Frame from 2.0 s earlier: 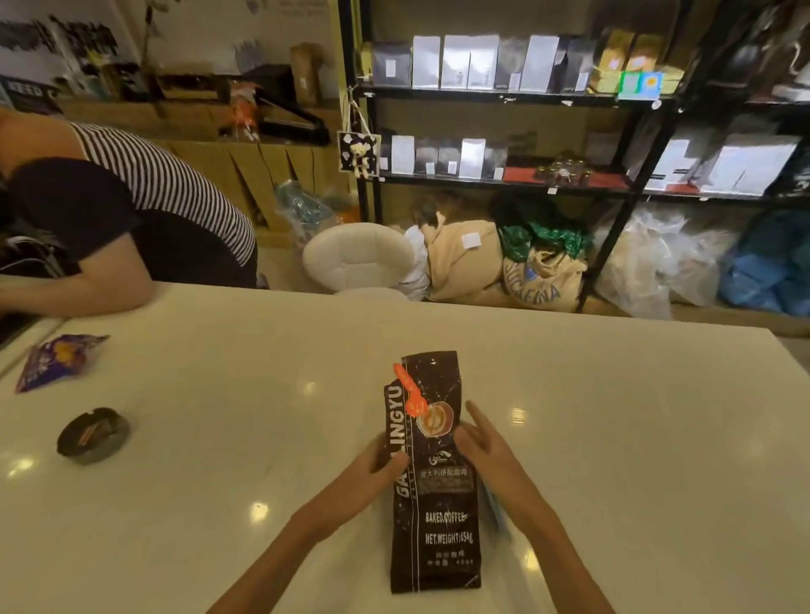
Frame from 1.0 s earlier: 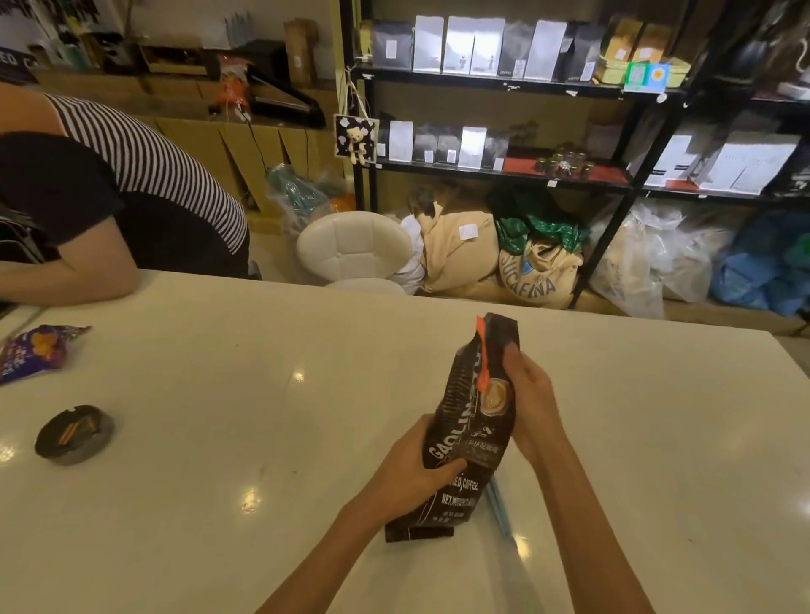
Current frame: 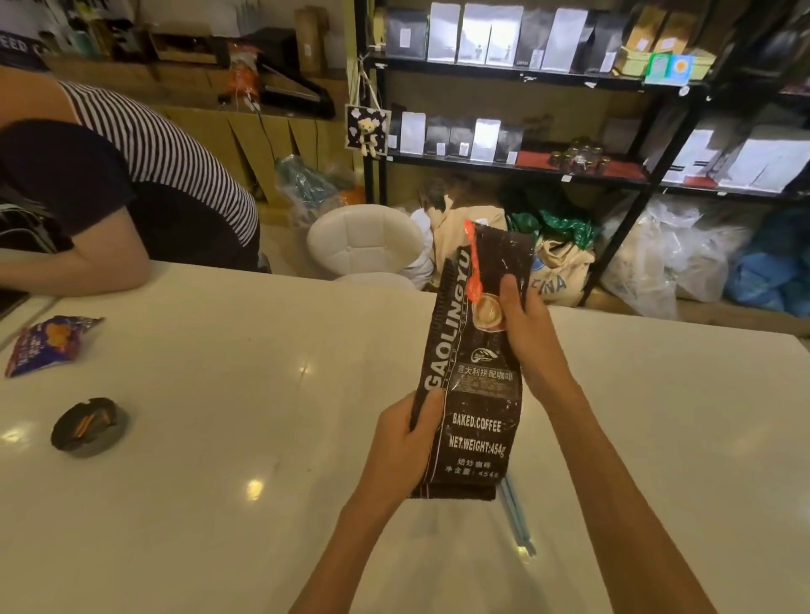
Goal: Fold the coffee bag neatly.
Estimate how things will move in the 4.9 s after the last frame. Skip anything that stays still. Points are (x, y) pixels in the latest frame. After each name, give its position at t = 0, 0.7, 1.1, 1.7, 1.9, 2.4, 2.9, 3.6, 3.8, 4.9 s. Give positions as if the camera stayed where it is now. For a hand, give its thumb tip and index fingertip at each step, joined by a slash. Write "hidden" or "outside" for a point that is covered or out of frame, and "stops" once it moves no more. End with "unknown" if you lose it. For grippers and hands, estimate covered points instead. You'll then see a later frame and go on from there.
dark brown coffee bag: (473, 367) (457, 380) (463, 434) (486, 443) (501, 442) (494, 432) (505, 405) (456, 404) (472, 414) (478, 397)
left hand: (437, 389)/(456, 402) (421, 297)/(395, 260) (410, 260)/(422, 313) (405, 222)/(415, 284) (455, 246)/(455, 311) (528, 246)/(505, 302) (477, 403)/(470, 376) (436, 356)/(444, 357) (444, 361)/(456, 372) (451, 386)/(453, 336)
right hand: (494, 278)/(483, 281) (461, 411)/(474, 402) (448, 448)/(487, 405) (506, 458)/(505, 454) (507, 448)/(503, 440) (478, 426)/(469, 421) (507, 420)/(494, 417) (482, 368)/(465, 363) (505, 358)/(491, 348) (500, 346)/(513, 316)

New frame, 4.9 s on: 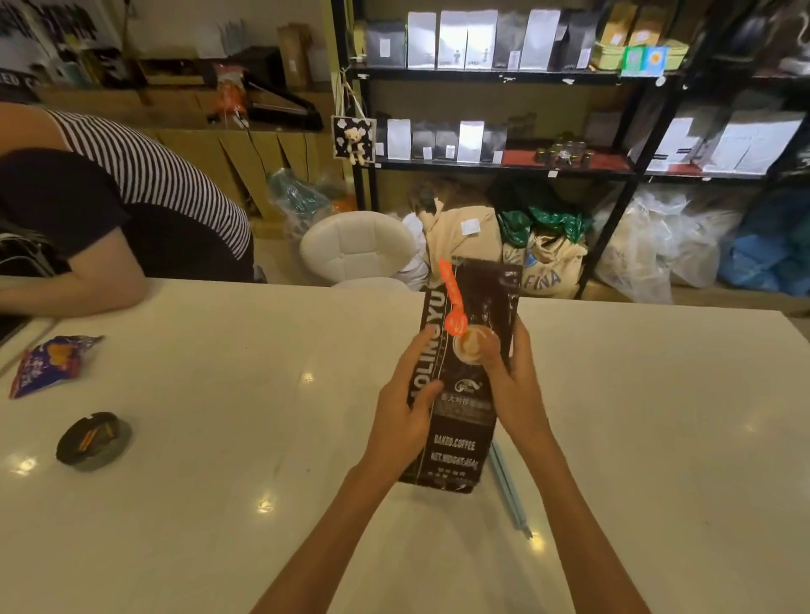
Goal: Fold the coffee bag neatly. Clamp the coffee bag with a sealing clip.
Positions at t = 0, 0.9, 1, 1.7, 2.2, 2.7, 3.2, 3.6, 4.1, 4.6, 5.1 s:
dark brown coffee bag: (459, 382) (441, 424) (445, 422) (456, 444) (451, 452) (482, 447) (415, 450) (441, 448) (456, 465) (447, 452) (428, 462)
light blue sealing clip: (509, 487) (509, 487) (509, 487) (509, 487) (509, 487) (510, 468) (511, 456) (465, 437) (445, 390) (453, 420) (446, 438)
left hand: (438, 377)/(434, 326) (424, 392)/(423, 386) (421, 378)/(422, 383) (439, 392)/(439, 411) (419, 386)/(433, 402) (480, 416)/(462, 398) (391, 416)/(410, 417) (435, 414)/(444, 419) (462, 433)/(463, 420) (427, 409)/(438, 432) (412, 405)/(423, 422)
right hand: (480, 334)/(493, 305) (477, 388)/(475, 388) (478, 374)/(468, 383) (448, 387)/(447, 388) (465, 401)/(469, 405) (533, 385)/(515, 402) (519, 485)/(520, 468) (500, 438)/(478, 441) (448, 406)/(450, 394) (469, 418)/(468, 412) (502, 455)/(482, 456)

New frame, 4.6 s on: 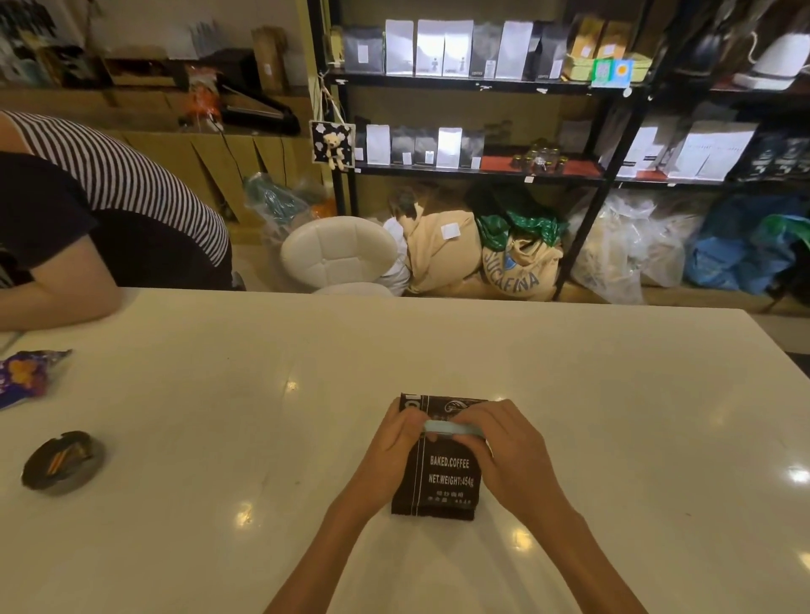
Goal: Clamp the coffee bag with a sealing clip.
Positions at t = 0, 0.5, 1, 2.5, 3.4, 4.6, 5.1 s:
dark brown coffee bag: (440, 458) (421, 469) (438, 464) (446, 461) stops
light blue sealing clip: (452, 428) (446, 446) (464, 417) (450, 408) stops
left hand: (419, 415)/(431, 438) (404, 412)/(415, 429) (428, 427)/(406, 378) (430, 407)/(431, 411) (419, 405)/(425, 406) (416, 402)/(427, 398) (416, 407)/(413, 395)
right hand: (462, 423)/(461, 417) (495, 459)/(477, 460) (495, 432)/(488, 419) (454, 410)/(455, 415) (454, 412)/(457, 415) (445, 416)/(452, 414) (447, 421)/(451, 416)

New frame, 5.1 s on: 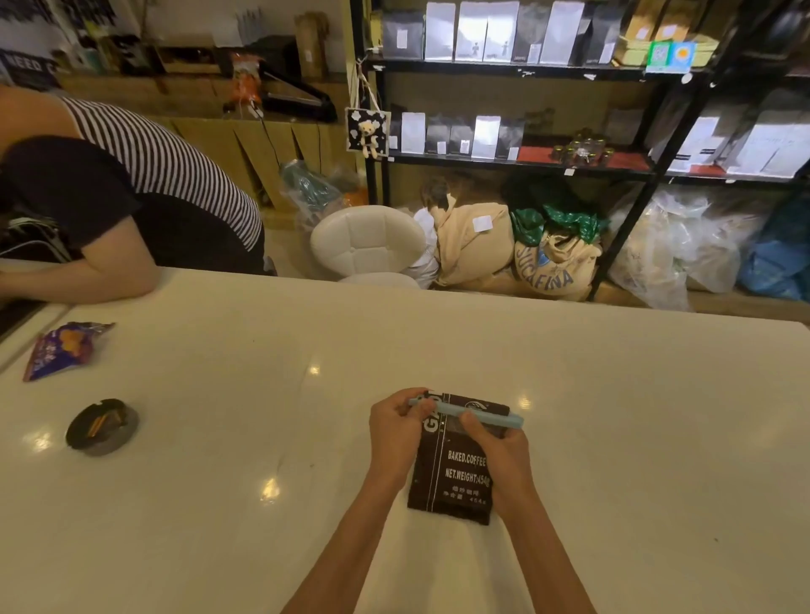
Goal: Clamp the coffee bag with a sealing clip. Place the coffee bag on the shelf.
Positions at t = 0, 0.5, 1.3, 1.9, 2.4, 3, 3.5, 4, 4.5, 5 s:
dark brown coffee bag: (457, 460) (445, 458) (452, 464) (451, 465) (448, 459) (455, 440) (429, 424) (471, 440) outside outside
light blue sealing clip: (464, 413) (452, 411) (450, 411) (447, 413) (440, 405) (449, 385) (422, 372) (475, 384) outside outside
left hand: (430, 402)/(428, 390) (434, 407)/(425, 403) (424, 404)/(428, 391) (418, 407)/(423, 399) (438, 413)/(436, 408) (429, 417)/(435, 421) (389, 401)/(410, 413) (459, 415)/(459, 411) outside outside
right hand: (460, 418)/(465, 413) (479, 411)/(484, 393) (463, 410)/(470, 413) (463, 411)/(471, 412) (485, 404)/(473, 392) (495, 399)/(467, 413) (462, 406)/(443, 425) (472, 437)/(486, 424) outside outside

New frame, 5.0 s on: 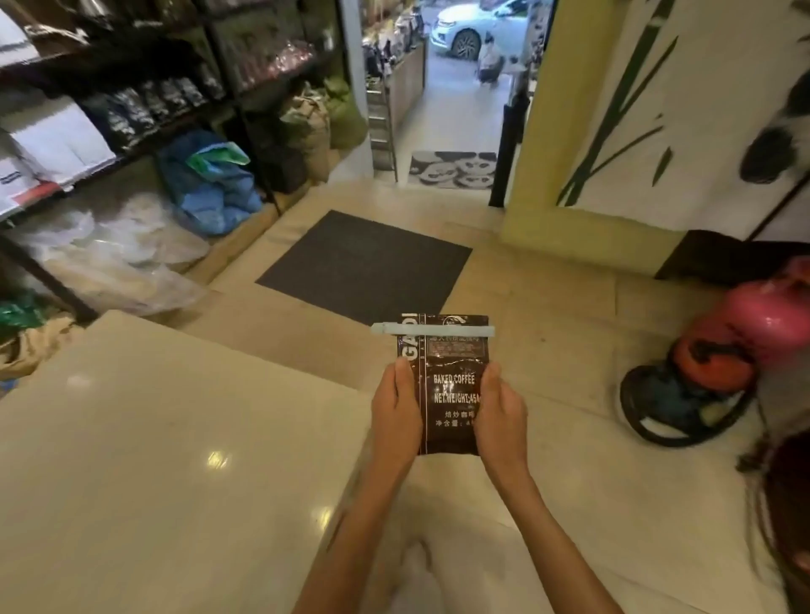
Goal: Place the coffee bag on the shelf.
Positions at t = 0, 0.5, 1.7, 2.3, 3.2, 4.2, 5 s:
dark brown coffee bag: (444, 385) (440, 215) (209, 145) (76, 177) outside outside outside
light blue sealing clip: (434, 329) (426, 182) (178, 130) (32, 169) outside outside outside
left hand: (403, 363)/(425, 374) (401, 206)/(427, 211) (184, 149)/(192, 155) (55, 186)/(58, 188) outside outside outside
right hand: (493, 364)/(457, 383) (473, 203)/(447, 219) (217, 135)/(210, 150) (78, 168)/(74, 180) outside outside outside

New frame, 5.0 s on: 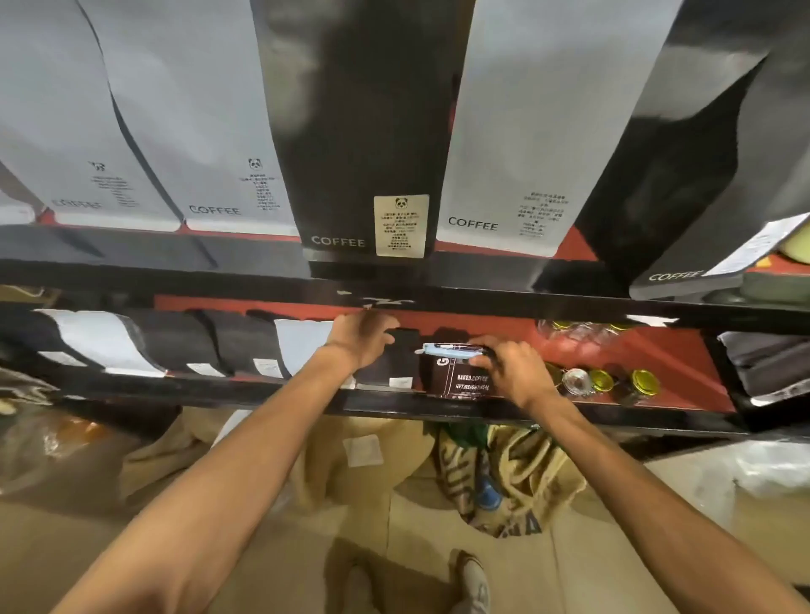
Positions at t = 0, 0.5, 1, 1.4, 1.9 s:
left hand: (384, 338)/(393, 328) (388, 336)/(394, 325) (385, 338)/(394, 326) (385, 338)/(395, 325) (419, 344)/(424, 315)
right hand: (466, 356)/(470, 342) (467, 356)/(473, 340) (471, 354)/(469, 334) (468, 356)/(469, 339) (477, 368)/(517, 343)

